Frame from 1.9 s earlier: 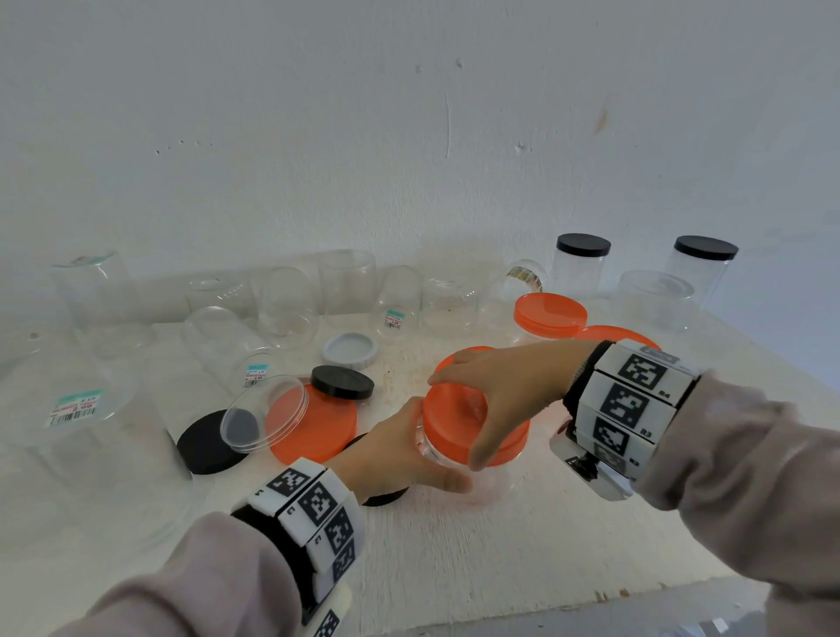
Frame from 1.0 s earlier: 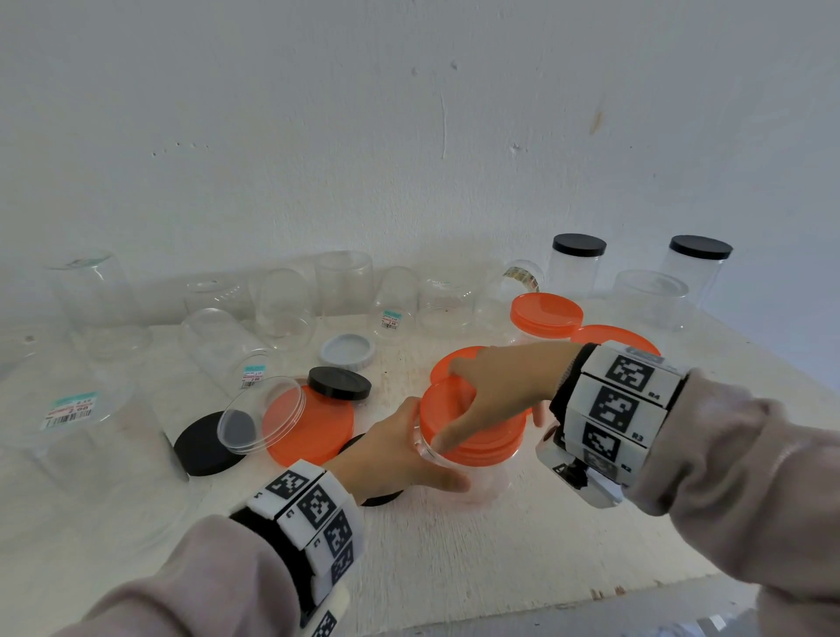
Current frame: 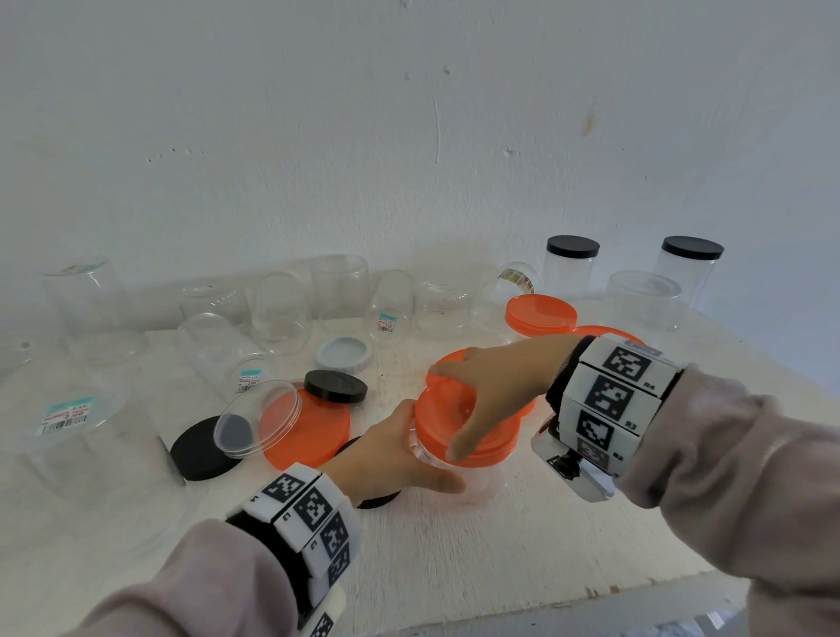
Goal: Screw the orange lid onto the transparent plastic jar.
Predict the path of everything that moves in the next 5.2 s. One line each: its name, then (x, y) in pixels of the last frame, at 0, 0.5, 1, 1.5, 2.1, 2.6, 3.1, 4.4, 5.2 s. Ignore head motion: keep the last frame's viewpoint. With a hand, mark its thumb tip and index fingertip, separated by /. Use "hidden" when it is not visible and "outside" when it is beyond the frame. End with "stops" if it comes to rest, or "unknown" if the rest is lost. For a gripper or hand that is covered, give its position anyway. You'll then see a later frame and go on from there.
orange screw lid: (466, 423) (467, 423) (467, 424) (467, 424) (468, 425) (468, 425) (469, 426) (463, 424) (484, 427)
short wide transparent jar: (461, 473) (462, 473) (463, 474) (463, 474) (463, 475) (463, 474) (464, 475) (463, 472) (485, 474)
left hand: (464, 486)/(438, 407) (465, 486)/(439, 407) (465, 488)/(439, 407) (467, 486)/(438, 395) (466, 487)/(438, 407) (466, 486)/(440, 406) (466, 486)/(440, 405) (472, 486)/(443, 406) (438, 491)/(414, 407)
right hand: (444, 458)/(425, 378) (454, 467)/(422, 381) (464, 477)/(417, 385) (451, 471)/(404, 395) (442, 457)/(421, 388) (434, 454)/(421, 385) (444, 465)/(415, 389) (432, 453)/(422, 377) (461, 467)/(445, 383)

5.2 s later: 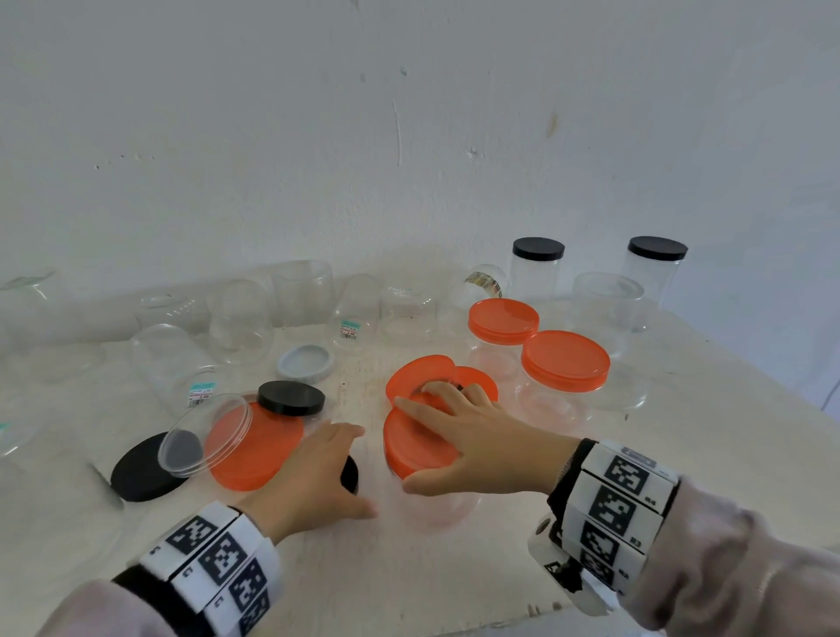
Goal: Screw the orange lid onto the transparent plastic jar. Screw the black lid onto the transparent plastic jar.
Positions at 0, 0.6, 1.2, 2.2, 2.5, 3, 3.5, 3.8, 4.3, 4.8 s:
orange screw lid: (430, 440) (448, 395) (364, 349) stops
short wide transparent jar: (432, 489) (427, 434) (360, 385) (367, 379) stops
black screw lid: (335, 475) (332, 481) (332, 479) (339, 429) (335, 417) (332, 420) (330, 414) (328, 416) (320, 412) (275, 384)
tall transparent jar with sticker: (356, 310) (356, 310) (356, 310) (356, 310) (360, 314) (352, 322) (359, 322) (358, 309) (360, 266) (380, 262)
left hand: (386, 506)/(368, 419) (361, 497)/(357, 449) (367, 484)/(344, 430) (369, 426)/(350, 387) (367, 423)/(353, 390) (363, 425)/(348, 385) (364, 419)/(348, 385) (360, 410)/(347, 377) (341, 395)/(335, 366) (293, 363)/(294, 354)
right hand: (401, 483)/(392, 395) (430, 426)/(420, 340) (327, 369)/(365, 316) (369, 293)/(363, 279) (376, 319)/(334, 298) (374, 329)/(320, 319) (377, 329)/(321, 317) (374, 321)/(315, 289) (382, 294)/(368, 229) (390, 297)/(426, 253)

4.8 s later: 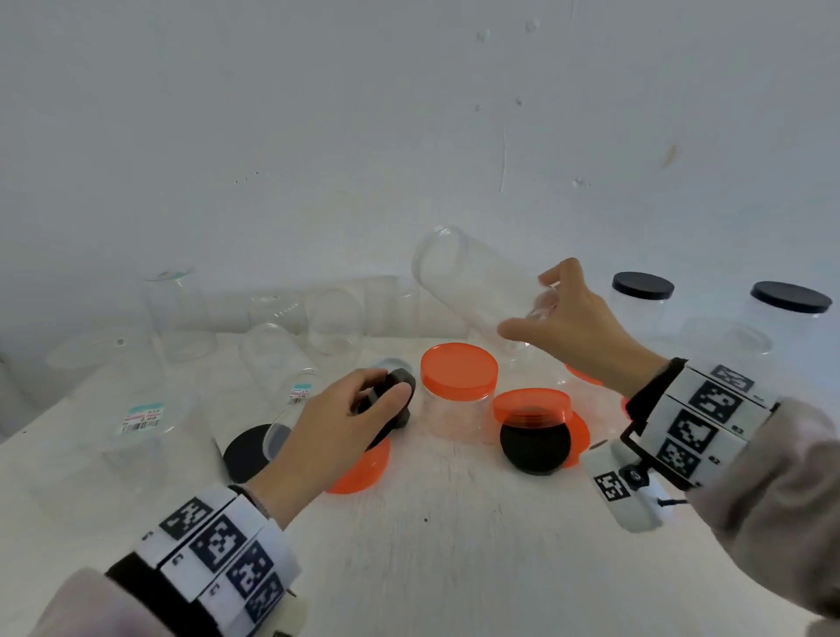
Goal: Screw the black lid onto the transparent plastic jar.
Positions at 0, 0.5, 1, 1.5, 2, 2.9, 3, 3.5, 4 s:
black screw lid: (386, 401) (411, 355) (478, 347) (520, 385) (539, 399) (529, 410) stops
tall transparent jar with sticker: (480, 288) (511, 401) (498, 452) (528, 472) (532, 475) (533, 484) stops
left hand: (402, 382)/(402, 372) (418, 316)/(423, 326) (501, 326)/(492, 326) (569, 396)/(535, 359) (588, 434)/(542, 342) (542, 469)/(511, 378) (542, 471)/(515, 378) (540, 473)/(520, 375) (543, 466)/(516, 382)
right hand: (498, 326)/(536, 285) (533, 453)/(526, 431) (518, 543)/(509, 444) (515, 493)/(505, 389) (523, 498)/(514, 386) (524, 446)/(473, 395) (528, 443)/(473, 394) (532, 450)/(460, 398) (497, 441)/(489, 394)

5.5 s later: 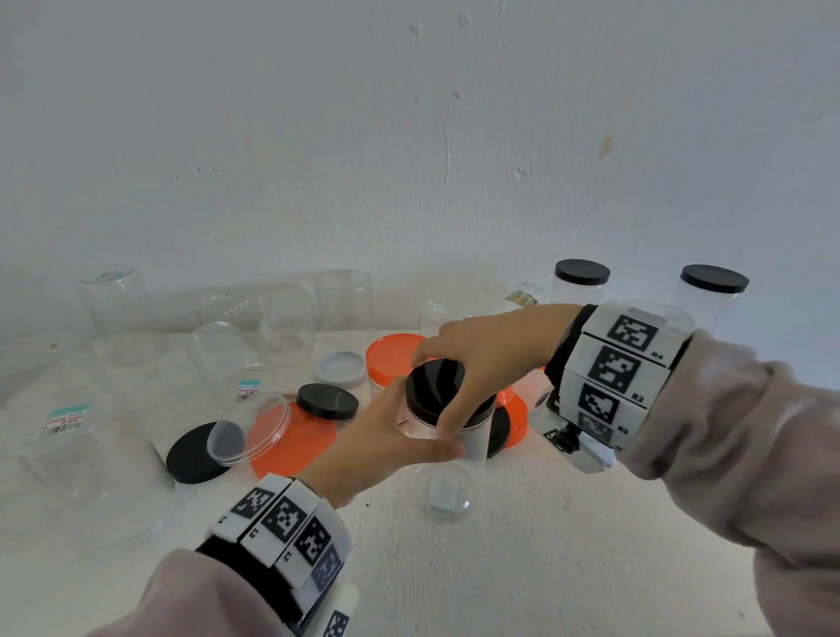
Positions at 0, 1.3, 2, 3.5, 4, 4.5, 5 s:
right hand: (433, 434)/(415, 376) (438, 439)/(391, 367) (437, 432)/(397, 378) (431, 421)/(414, 381) (426, 425)/(412, 364) (415, 422)/(423, 365) (443, 428)/(435, 359)

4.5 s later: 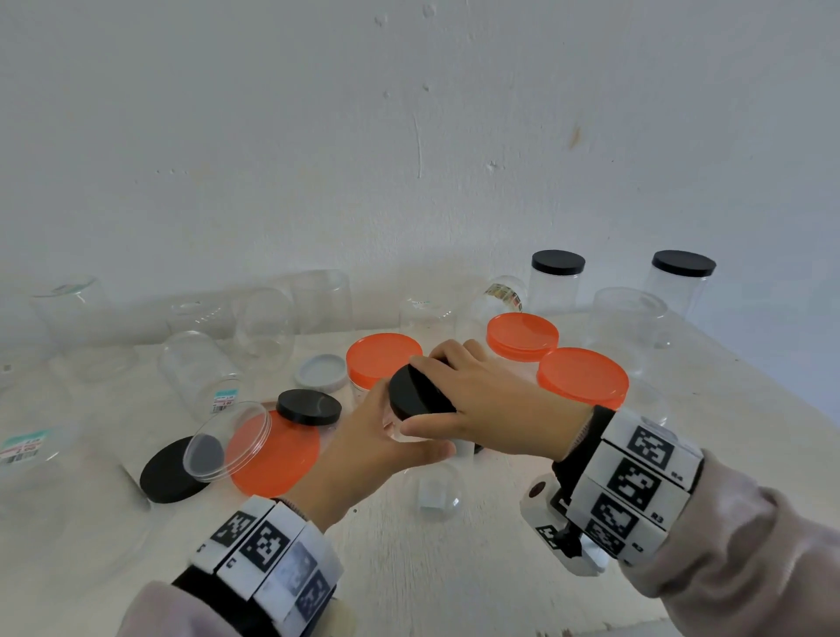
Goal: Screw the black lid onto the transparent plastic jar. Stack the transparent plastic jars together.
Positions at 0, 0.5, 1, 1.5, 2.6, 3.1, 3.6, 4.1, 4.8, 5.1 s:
black screw lid: (428, 395) (432, 395) (436, 395) (506, 338) (621, 278) (635, 268) stops
tall transparent jar with sticker: (434, 462) (437, 461) (458, 455) (532, 385) (626, 318) (643, 312) stops
large wide transparent jar: (623, 330) (623, 330) (623, 330) (810, 291) outside outside outside outside outside outside
clear plastic lid: (639, 406) (639, 406) (639, 406) (639, 406) (639, 406) (639, 406) (653, 400) (662, 395) (694, 324) (701, 349)
left hand: (453, 445)/(427, 374) (455, 447)/(430, 373) (473, 462)/(431, 376) (558, 409)/(503, 314) (643, 308)/(608, 266) (669, 319)/(652, 265) (697, 417)/(645, 377) (713, 406)/(639, 369) (758, 335)/(661, 293) (749, 370)/(674, 309)
right hand: (398, 424)/(405, 365) (428, 429)/(416, 359) (601, 321)/(607, 296) (605, 321)/(629, 279) (766, 377)/(762, 306) (766, 347)/(791, 310) (799, 347)/(809, 355) (813, 352)/(782, 368) (693, 447)/(687, 375) (702, 436)/(690, 369)

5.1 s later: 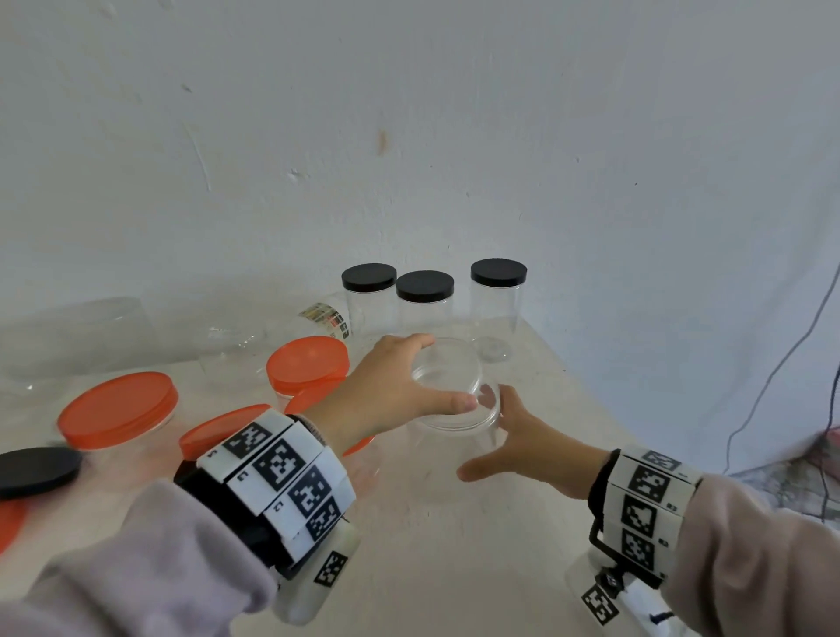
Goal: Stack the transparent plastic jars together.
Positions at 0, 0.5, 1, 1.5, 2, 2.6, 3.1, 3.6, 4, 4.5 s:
clear plastic lid: (445, 374) (460, 389) (451, 386) stops
left hand: (477, 398)/(436, 328) (494, 422)/(447, 343) (469, 452)/(421, 363) (477, 458)/(420, 381) (474, 457)/(425, 384) (475, 458)/(421, 377) (474, 459)/(421, 384) (474, 462)/(438, 385) (474, 460)/(434, 385) (474, 459)/(423, 381)
right hand: (456, 473)/(474, 391) (455, 466)/(468, 382) (471, 425)/(460, 334) (439, 437)/(397, 364) (416, 430)/(409, 363) (465, 440)/(394, 383) (428, 434)/(410, 353) (430, 425)/(433, 360) (417, 422)/(425, 363) (420, 428)/(402, 370)

